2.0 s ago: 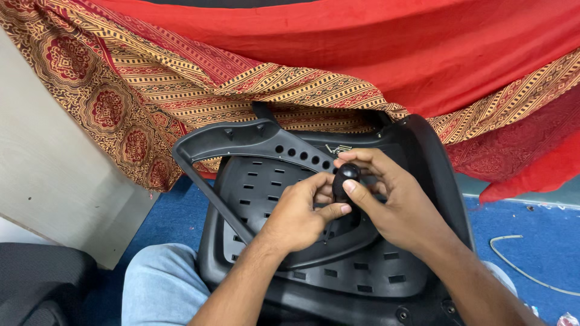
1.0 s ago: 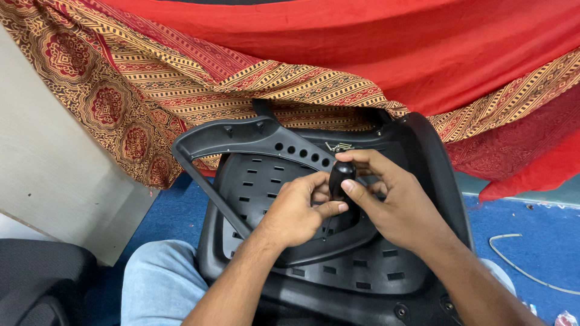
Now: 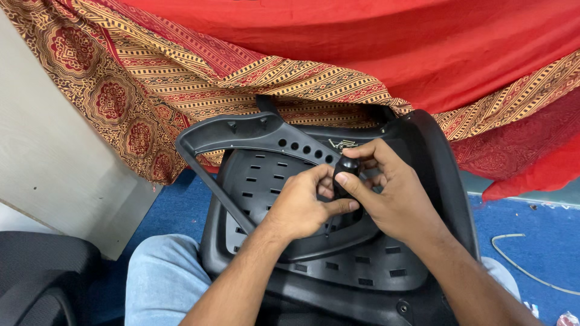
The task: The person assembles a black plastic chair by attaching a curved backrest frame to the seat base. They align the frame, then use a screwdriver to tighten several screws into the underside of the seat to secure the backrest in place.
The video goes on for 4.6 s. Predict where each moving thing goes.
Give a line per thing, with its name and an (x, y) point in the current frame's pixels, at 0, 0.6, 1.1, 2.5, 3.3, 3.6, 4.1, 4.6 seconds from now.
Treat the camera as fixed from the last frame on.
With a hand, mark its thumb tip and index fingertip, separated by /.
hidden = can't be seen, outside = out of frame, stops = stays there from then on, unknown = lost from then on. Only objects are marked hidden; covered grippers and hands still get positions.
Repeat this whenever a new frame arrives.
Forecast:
left hand: (357, 209)/(331, 198) (352, 205)/(348, 186) (350, 210)/(337, 199) (356, 210)/(347, 188) (351, 209)/(341, 194) (355, 209)/(332, 197) (349, 208)/(339, 194) (351, 211)/(333, 201)

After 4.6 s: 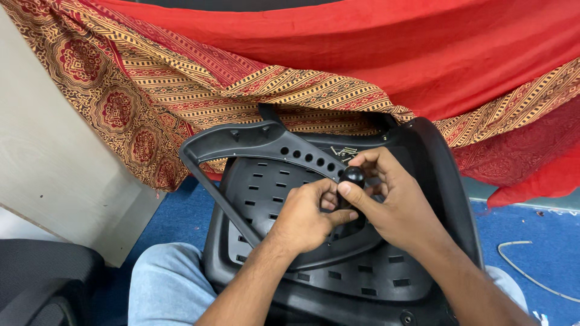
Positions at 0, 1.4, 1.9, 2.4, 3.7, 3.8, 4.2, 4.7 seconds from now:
black-handled screwdriver: (349, 187) (342, 186) (347, 185) (340, 183) (341, 185) (339, 185) (341, 187) (326, 185)
left hand: (356, 218)/(338, 208) (356, 213)/(337, 200) (355, 214)/(348, 195) (352, 212)/(340, 204) (347, 220)/(335, 200) (346, 220)/(328, 205) (340, 217)/(340, 208) (335, 219)/(330, 200)
right hand: (344, 187)/(351, 167) (340, 189)/(340, 165) (345, 183)/(348, 163) (344, 183)/(343, 159) (336, 187)/(345, 164) (334, 189)/(346, 167) (341, 192)/(338, 158) (319, 196)/(321, 163)

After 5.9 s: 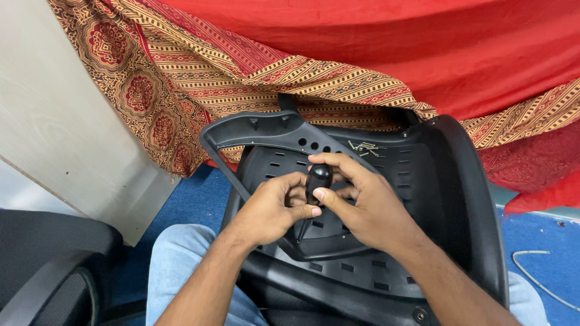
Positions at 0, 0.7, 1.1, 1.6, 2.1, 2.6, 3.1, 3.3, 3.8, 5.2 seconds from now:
black-handled screwdriver: (315, 190) (317, 194) (317, 195) (316, 194) (322, 192) (319, 193) (323, 196) (326, 196) (328, 197) (334, 204)
left hand: (320, 212)/(318, 196) (323, 220)/(313, 197) (321, 221)/(317, 198) (318, 218)/(317, 201) (324, 221)/(317, 186) (317, 212)/(320, 189) (332, 222)/(321, 193) (330, 221)/(322, 196) (332, 218)/(331, 199) (338, 225)/(332, 203)
right hand: (318, 193)/(309, 160) (309, 201)/(319, 171) (314, 196)/(317, 168) (315, 193)/(316, 170) (311, 193)/(329, 170) (321, 190)/(322, 170) (317, 196)/(328, 177) (318, 198)/(330, 177) (329, 195)/(334, 178) (335, 207)/(339, 186)

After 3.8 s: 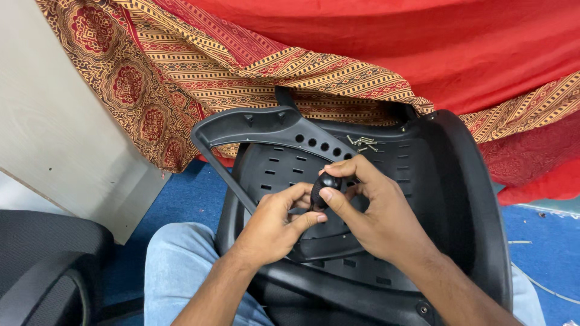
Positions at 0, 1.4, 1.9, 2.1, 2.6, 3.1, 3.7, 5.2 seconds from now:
right hand: (323, 193)/(328, 176) (329, 205)/(333, 183) (334, 192)/(339, 178) (328, 197)/(335, 182) (326, 190)/(328, 176) (316, 196)/(325, 181) (319, 194)/(322, 175) (323, 190)/(332, 171)

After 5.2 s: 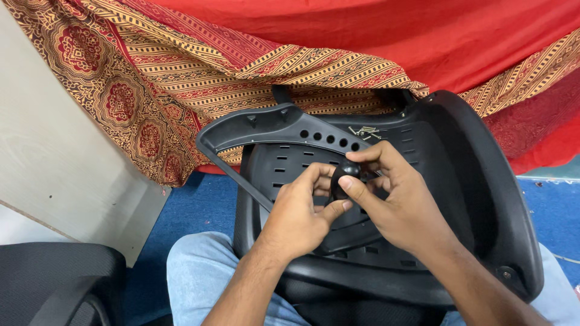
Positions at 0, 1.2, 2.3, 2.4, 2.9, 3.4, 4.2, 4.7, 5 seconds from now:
left hand: (351, 207)/(340, 181) (354, 207)/(336, 183) (344, 209)/(342, 180) (341, 206)/(340, 177) (347, 208)/(338, 178) (339, 201)/(340, 178) (343, 205)/(344, 174) (341, 200)/(347, 170) (344, 203)/(348, 167)

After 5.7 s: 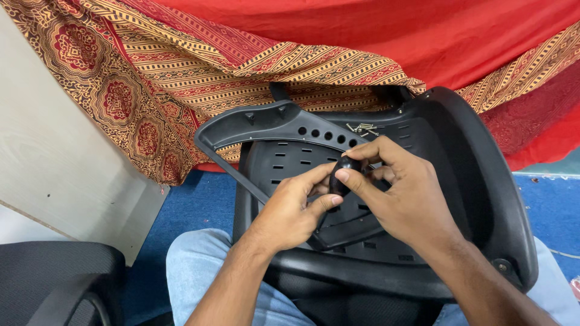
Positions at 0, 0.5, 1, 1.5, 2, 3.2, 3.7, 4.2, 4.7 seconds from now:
left hand: (340, 202)/(345, 167) (339, 201)/(348, 167) (340, 203)/(347, 168) (338, 203)/(343, 168) (341, 206)/(339, 165) (343, 204)/(341, 174) (336, 198)/(343, 166) (347, 209)/(347, 180) (346, 200)/(344, 162)
right hand: (342, 173)/(353, 159) (342, 174)/(352, 161) (342, 177)/(351, 163) (340, 180)/(346, 161) (345, 186)/(345, 167) (342, 187)/(351, 165) (340, 185)/(345, 169) (336, 189)/(343, 169) (339, 181)/(342, 167)

